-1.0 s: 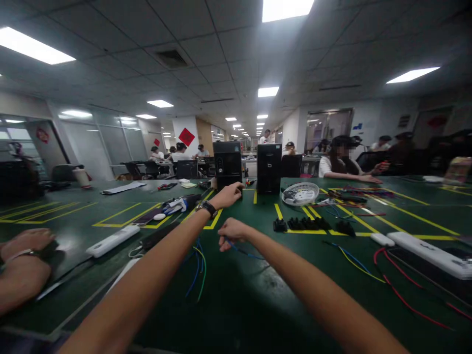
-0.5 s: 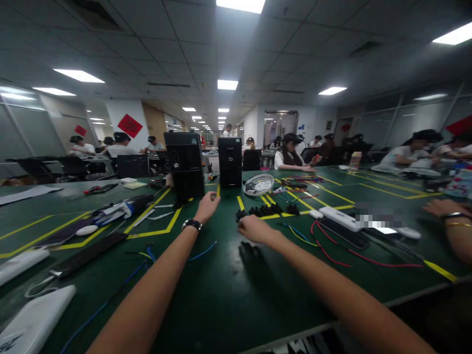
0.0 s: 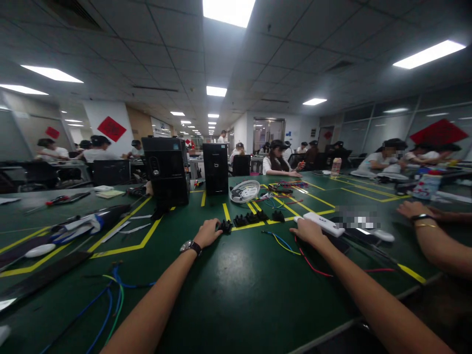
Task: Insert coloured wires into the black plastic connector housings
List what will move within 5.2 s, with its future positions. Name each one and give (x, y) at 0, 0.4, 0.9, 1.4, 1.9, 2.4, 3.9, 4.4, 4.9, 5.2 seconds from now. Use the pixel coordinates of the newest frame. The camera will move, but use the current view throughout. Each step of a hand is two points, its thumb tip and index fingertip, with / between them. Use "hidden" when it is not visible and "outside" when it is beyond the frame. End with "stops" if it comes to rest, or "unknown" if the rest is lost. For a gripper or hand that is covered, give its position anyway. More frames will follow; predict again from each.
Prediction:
black connector housing: (224, 227) (227, 228) (226, 231) (210, 239) (207, 239) (208, 237) (212, 235) (205, 238) (202, 238) (200, 237)
red wire: (308, 263) (314, 272) (294, 261) (279, 272) (271, 267) (268, 264) (272, 261) (268, 261) (257, 262) (254, 263)
left hand: (223, 233)/(221, 227) (229, 229)/(225, 220) (236, 238)/(227, 224) (222, 244)/(209, 223) (210, 237)/(209, 224) (213, 236)/(211, 223) (220, 235)/(211, 220) (210, 228)/(208, 220) (195, 222)/(201, 224) (195, 224)/(196, 224)
right hand: (293, 230)/(298, 227) (294, 233)/(292, 225) (266, 218)/(262, 210) (221, 236)/(218, 239) (219, 243)/(220, 256) (220, 246)/(220, 259) (219, 246)/(216, 259) (216, 247)/(218, 260) (212, 247)/(212, 261) (211, 247)/(209, 262)

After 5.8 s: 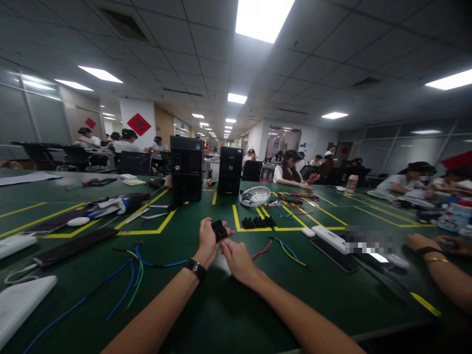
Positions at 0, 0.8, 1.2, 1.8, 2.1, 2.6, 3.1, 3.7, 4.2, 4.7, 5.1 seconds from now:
black connector housing: (219, 230) (214, 227) (218, 228) (222, 225) (221, 225) (223, 226) (220, 229) (217, 230) (217, 231) (187, 223) (156, 226)
red wire: (262, 251) (260, 252) (262, 251) (266, 251) (267, 251) (269, 252) (269, 256) (264, 257) (262, 257) (267, 267) (214, 264)
left hand: (213, 221)/(211, 218) (208, 213)/(213, 214) (211, 214)/(218, 216) (231, 230)/(226, 216) (230, 230)/(223, 217) (229, 226)/(217, 215) (215, 213)/(222, 215) (217, 220)/(217, 216) (215, 218)/(217, 214) (193, 207)/(194, 215) (170, 207)/(169, 208)
right hand: (223, 242)/(220, 253) (226, 238)/(225, 252) (226, 239)/(225, 253) (228, 237)/(228, 251) (228, 239)/(226, 251) (229, 235)/(226, 247) (225, 240)/(224, 252) (224, 241)/(221, 254) (223, 242)/(221, 256) (222, 248)/(218, 257) (188, 233)/(188, 242)

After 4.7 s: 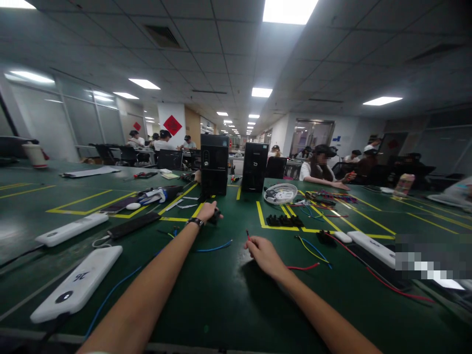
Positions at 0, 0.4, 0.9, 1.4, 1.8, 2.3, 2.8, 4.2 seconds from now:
black connector housing: (215, 215) (188, 215) stops
black connector housing: (273, 220) (273, 220) (273, 220) (280, 220) (273, 227) (244, 220) stops
red wire: (295, 267) (240, 256) (190, 252) stops
yellow-green wire: (311, 253) (311, 253) (311, 253) (311, 253) (304, 241) (261, 220) (256, 229) (254, 234)
left hand: (220, 201)/(221, 208) (200, 199)/(199, 201) (206, 193)/(205, 191) (278, 212)/(277, 208) (281, 240)/(277, 222) (254, 229)/(246, 207) (247, 229)/(243, 208) (253, 225)/(247, 212)
right hand: (248, 242)/(244, 250) (216, 224)/(217, 232) (207, 223)/(203, 226) (324, 233)/(324, 231) (306, 245)/(307, 245) (260, 222)/(255, 222) (258, 234)/(254, 231) (254, 235)/(249, 244)

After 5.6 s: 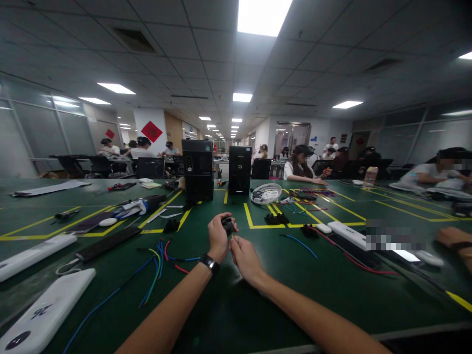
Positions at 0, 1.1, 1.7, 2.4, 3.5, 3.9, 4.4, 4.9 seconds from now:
black connector housing: (228, 225) (219, 225) (200, 226) (196, 222) (192, 223) stops
black connector housing: (271, 219) (271, 219) (271, 219) (271, 219) (262, 230) (246, 228) (248, 228) (251, 230)
yellow-green wire: (232, 237) (235, 238) (219, 234) (182, 250) stops
blue wire: (301, 243) (301, 243) (301, 243) (301, 243) (280, 226) (267, 233) (259, 235) (258, 239)
left hand: (224, 217)/(229, 215) (213, 211)/(220, 215) (205, 208)/(204, 208) (199, 227)/(201, 221) (272, 237)/(261, 223) (251, 233)/(246, 219) (248, 228)/(246, 219) (253, 232)/(248, 220)
right hand: (232, 239)/(232, 251) (236, 240)/(235, 251) (222, 237)/(215, 236) (258, 231)/(252, 231) (280, 229)/(276, 230) (263, 233)/(261, 239) (261, 234)/(263, 247) (259, 236)/(261, 247)

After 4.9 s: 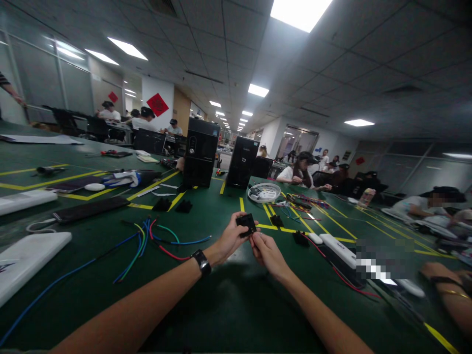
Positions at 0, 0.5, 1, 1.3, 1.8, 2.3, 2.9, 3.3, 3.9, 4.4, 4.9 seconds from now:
black connector housing: (246, 225) (244, 224) (244, 220) (245, 220) (225, 218) (222, 215) (223, 219) (224, 215) (217, 209) (230, 227) (212, 216)
blue wire: (252, 236) (250, 237) (252, 232) (252, 232) (230, 226) (227, 225) (227, 231) (229, 228) (225, 236) (236, 236) (217, 213)
left hand: (248, 228)/(245, 214) (252, 229)/(245, 215) (251, 225)/(246, 208) (253, 224)/(243, 205) (223, 204)/(230, 206) (217, 200)/(225, 202) (220, 203)/(229, 203) (218, 199)/(225, 198) (215, 196)/(218, 195) (227, 206)/(231, 214) unknown
right hand: (254, 233)/(253, 245) (247, 238)/(247, 246) (250, 236)/(247, 246) (253, 234)/(250, 245) (228, 230)/(227, 241) (228, 227)/(227, 239) (226, 232)/(224, 245) (229, 230)/(225, 243) (230, 237)/(226, 250) (223, 242)/(232, 217) (212, 221)/(215, 211)

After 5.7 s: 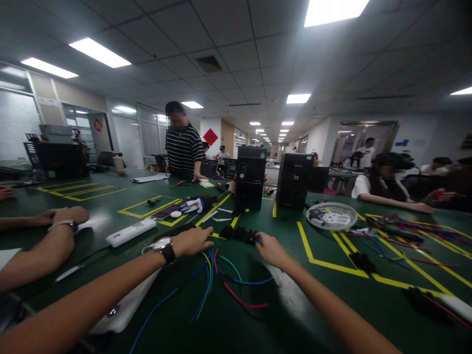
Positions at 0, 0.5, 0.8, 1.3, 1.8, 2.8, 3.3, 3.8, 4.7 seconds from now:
black connector housing: (420, 300) (420, 300) (402, 291) (370, 275) (293, 254) (300, 275) (274, 250) (265, 243) (266, 246)
red wire: (454, 315) (454, 315) (454, 315) outside (364, 322) (375, 328) (333, 276) (333, 276) (286, 292)
blue wire: (255, 239) (237, 266) (237, 266) (237, 266) (237, 266) (237, 266) (237, 266) (237, 266) hidden
bunch of blue and green wires: (207, 281) (207, 281) (207, 281) (207, 281) (207, 281) (207, 281) (207, 281) (207, 281) (270, 341)
right hand: (255, 243)/(252, 235) (281, 273)/(270, 266) (418, 298)/(419, 292) (395, 294)/(386, 299) (307, 278)/(302, 290) (297, 292)/(302, 261) (274, 260)/(278, 252) (271, 250)/(273, 242) (231, 294)/(222, 262)

